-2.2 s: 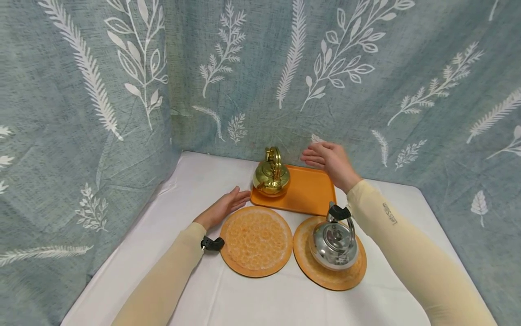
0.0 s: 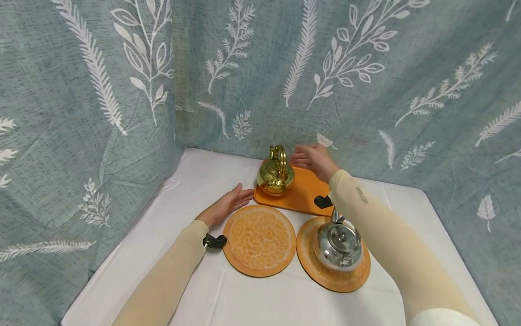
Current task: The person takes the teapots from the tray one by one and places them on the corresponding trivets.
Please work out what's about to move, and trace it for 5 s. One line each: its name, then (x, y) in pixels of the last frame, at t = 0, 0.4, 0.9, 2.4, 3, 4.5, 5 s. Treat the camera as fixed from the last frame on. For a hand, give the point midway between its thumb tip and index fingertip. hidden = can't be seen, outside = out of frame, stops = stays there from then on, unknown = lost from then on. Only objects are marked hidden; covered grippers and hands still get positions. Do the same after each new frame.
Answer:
right hand: (284, 148) (278, 149) (272, 152) (267, 149) (268, 151) (268, 147) (269, 144)

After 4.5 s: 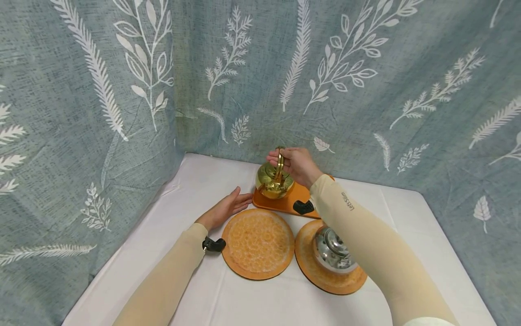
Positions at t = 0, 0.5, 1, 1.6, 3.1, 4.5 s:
gold metal teapot: (274, 179) (275, 177) (277, 177) (274, 180) (270, 188) (268, 198)
right hand: (266, 151) (266, 148) (269, 148) (266, 149) (262, 156) (259, 165)

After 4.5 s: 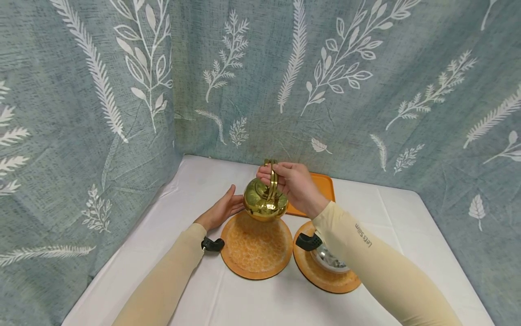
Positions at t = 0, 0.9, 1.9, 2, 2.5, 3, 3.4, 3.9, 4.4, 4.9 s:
gold metal teapot: (265, 198) (266, 201) (264, 201) (265, 202) (268, 206) (267, 207) (267, 209) (265, 214) (264, 219) (263, 224)
right hand: (257, 166) (258, 168) (258, 168) (260, 169) (264, 172) (262, 173) (261, 176) (259, 181) (258, 186) (256, 191)

